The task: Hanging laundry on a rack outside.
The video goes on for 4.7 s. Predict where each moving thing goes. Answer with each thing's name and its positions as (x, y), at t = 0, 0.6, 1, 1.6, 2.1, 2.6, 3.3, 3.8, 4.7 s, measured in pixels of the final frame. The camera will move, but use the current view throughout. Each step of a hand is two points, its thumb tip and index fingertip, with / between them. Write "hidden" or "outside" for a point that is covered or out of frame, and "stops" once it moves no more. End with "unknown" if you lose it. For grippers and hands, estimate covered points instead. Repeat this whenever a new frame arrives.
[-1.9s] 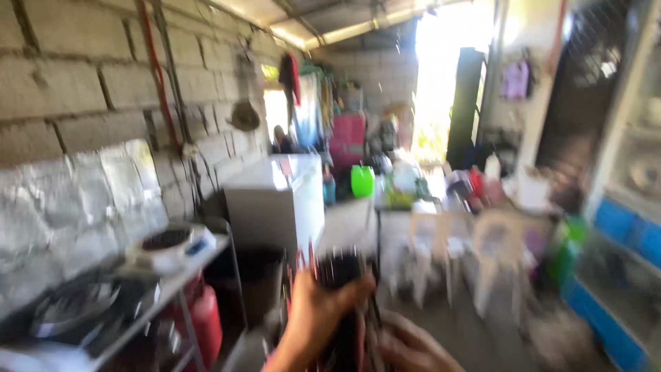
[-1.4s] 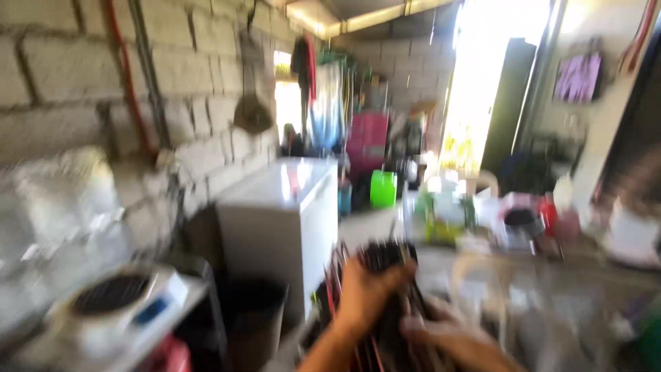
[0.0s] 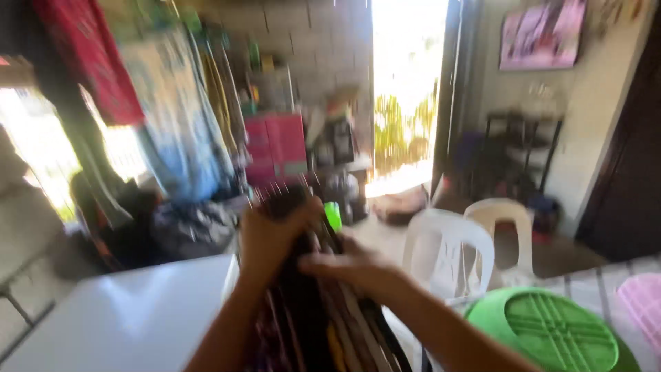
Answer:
bundle of clothes on hangers: (315, 305) (311, 172) (347, 144) (410, 129) (429, 113) (424, 103) (431, 84) (430, 88) (358, 106)
left hand: (315, 209)/(309, 206) (309, 130)/(307, 132) (353, 107)/(351, 107) (408, 86)/(409, 92) (426, 71)/(427, 76) (423, 68)/(422, 73) (433, 59)/(430, 65) (430, 64)/(428, 69) (350, 88)/(347, 90)
right hand: (307, 270)/(314, 254) (304, 159)/(308, 161) (348, 127)/(356, 125) (422, 114)/(431, 119) (438, 98)/(446, 98) (431, 90)/(439, 90) (434, 75)/(433, 73) (432, 83)/(431, 84) (351, 96)/(348, 101)

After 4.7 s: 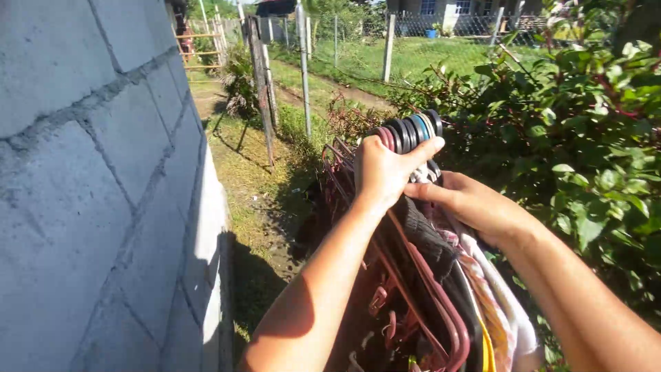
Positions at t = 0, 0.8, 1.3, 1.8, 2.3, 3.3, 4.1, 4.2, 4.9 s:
bundle of clothes on hangers: (418, 269) (310, 151) (287, 114) (265, 100) (226, 92) (146, 80) (55, 81) (42, 78) outside
yellow shirt on hanger: (483, 346) hidden hidden hidden hidden hidden hidden hidden outside
left hand: (441, 149)/(426, 149) (309, 96)/(305, 99) (282, 73)/(280, 76) (261, 65)/(258, 69) (216, 58)/(211, 63) (132, 53)/(129, 57) (32, 55)/(29, 59) (22, 53)/(18, 57) outside
right hand: (414, 193)/(418, 201) (309, 126)/(317, 132) (285, 100)/(293, 107) (265, 86)/(271, 92) (216, 75)/(221, 81) (135, 68)/(138, 73) (37, 68)/(41, 75) (26, 66)/(30, 72) outside

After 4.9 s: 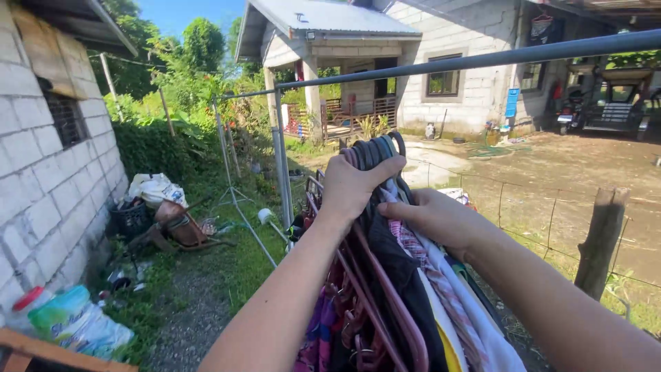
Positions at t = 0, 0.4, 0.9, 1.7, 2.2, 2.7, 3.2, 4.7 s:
bundle of clothes on hangers: (387, 274) (373, 197) (398, 170) (407, 180) (397, 189) (401, 200) (402, 195) (411, 189)
maroon clip hanger with socks: hidden hidden hidden (359, 162) (366, 172) (357, 168) (359, 169) (307, 159)
yellow shirt on hanger: (449, 346) (356, 214) (334, 157) (322, 157) (293, 156) stops
pink striped garment on hanger: (439, 279) (348, 180) (366, 162) (373, 173) hidden hidden hidden (329, 135)
lavender garment on blue hanger: (480, 320) (398, 212) (390, 177) (393, 184) (375, 180) stops
left hand: (400, 164)/(389, 165) (383, 109)/(376, 112) (404, 85)/(399, 90) (407, 80)/(410, 90) (408, 83)/(412, 93) (418, 80)/(416, 89) (413, 79)/(415, 89) (340, 97)/(346, 112)
right hand: (380, 210)/(389, 224) (373, 142)/(376, 155) (398, 109)/(404, 120) (404, 114)/(412, 129) (364, 115)/(390, 103) (370, 138)/(378, 135) (375, 123)/(390, 103) (312, 143)/(321, 150)

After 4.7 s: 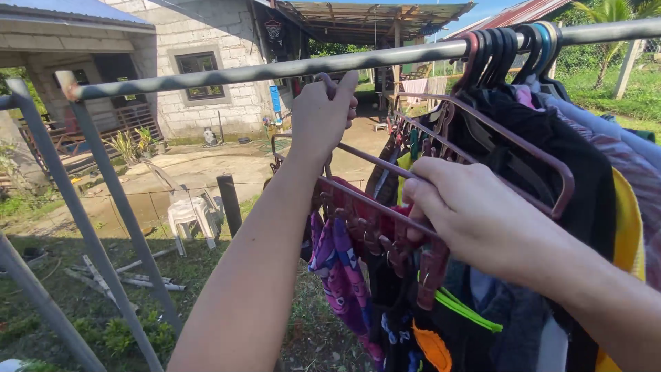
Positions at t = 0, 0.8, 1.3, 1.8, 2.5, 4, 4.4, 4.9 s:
maroon clip hanger with socks: (367, 232) (144, 235) (135, 226) (162, 214) (120, 217) stops
maroon clip hanger with colorful cloths: (465, 170) (465, 170) (468, 211) (455, 193) (232, 205) (193, 239) stops
black strappy garment on hanger: hidden hidden hidden hidden (374, 218) (262, 171) (288, 205) (288, 205)
black and white shirt on hanger: hidden hidden hidden hidden (442, 191) (446, 198) (382, 204) (347, 224)
black and white shirt on hanger: hidden hidden hidden hidden hidden hidden (476, 180) (463, 210)
left hand: (349, 68)/(349, 103) (194, 169)/(189, 144) (212, 171)/(189, 144) (227, 159)/(205, 136) (239, 158)/(254, 127) (340, 174)/(349, 151) (334, 172)/(338, 160) (351, 173)/(366, 139)
right hand: (400, 187)/(408, 197) (200, 144)/(216, 157) (516, 164)/(538, 148) (502, 116)/(516, 116) (270, 131)/(295, 134) (508, 131)/(523, 114) (387, 135)/(385, 132) (491, 145)/(509, 116)

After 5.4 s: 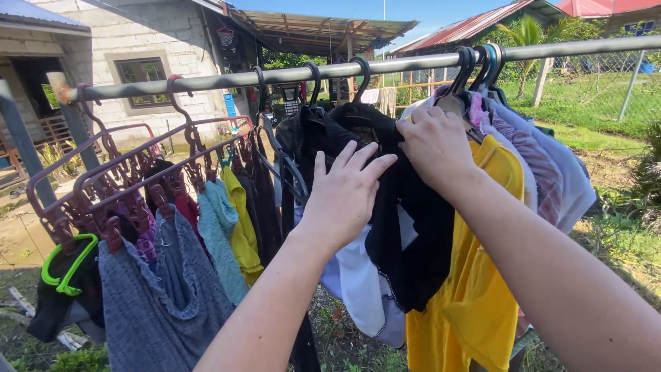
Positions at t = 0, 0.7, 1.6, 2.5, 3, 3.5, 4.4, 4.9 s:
bundle of clothes on hangers: (496, 196) (475, 212) (472, 207) (531, 205) (521, 198) (529, 196) (527, 204) hidden
black and white shirt on hanger: (403, 207) (478, 186) (478, 186) (478, 186) (478, 186) (478, 186) hidden hidden
yellow shirt on hanger: (475, 258) (533, 239) (487, 239) (460, 209) (460, 209) (460, 209) (460, 209) hidden
pale pink garment on hanger: (511, 170) (523, 195) (489, 212) (503, 223) (473, 225) (473, 225) (473, 225) hidden
pink striped garment on hanger: (542, 170) (542, 170) (542, 170) (570, 213) (584, 217) (566, 217) (518, 228) hidden
lavender garment on blue hanger: (568, 181) (568, 181) (568, 181) (642, 195) (626, 185) outside outside hidden
green garment on gray hanger: hidden hidden hidden hidden (590, 287) (611, 211) (640, 256) hidden
teal tank top on black hanger: hidden hidden hidden hidden hidden (644, 154) outside outside
left hand: (374, 184)/(390, 155) (486, 176)/(485, 146) (425, 160)/(427, 143) (454, 145)/(463, 123) (498, 141)/(513, 120) (502, 141)/(514, 126) (579, 135)/(600, 118) outside
right hand: (405, 143)/(408, 130) (463, 130)/(469, 114) (436, 156)/(441, 112) (496, 129)/(489, 101) (520, 128)/(505, 103) (569, 110)/(552, 91) (638, 98)/(633, 100) outside

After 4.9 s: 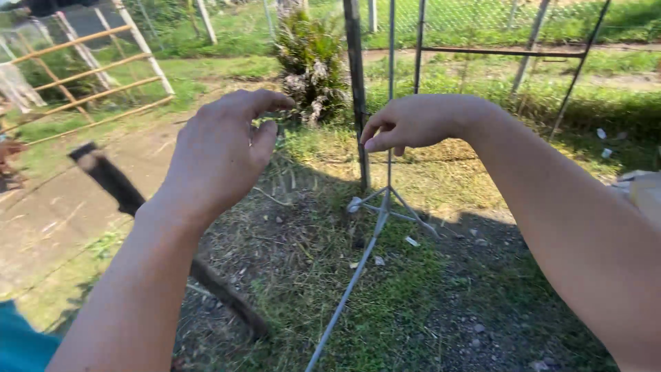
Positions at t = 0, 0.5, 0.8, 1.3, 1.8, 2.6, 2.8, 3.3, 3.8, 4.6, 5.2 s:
left hand: (271, 127)/(288, 104) (475, 101)/(483, 95) (536, 62)/(543, 60) (652, 68)/(660, 68) outside outside outside outside unknown
right hand: (365, 142)/(369, 137) (522, 119)/(516, 121) (573, 81)/(572, 81) outside outside outside outside outside unknown

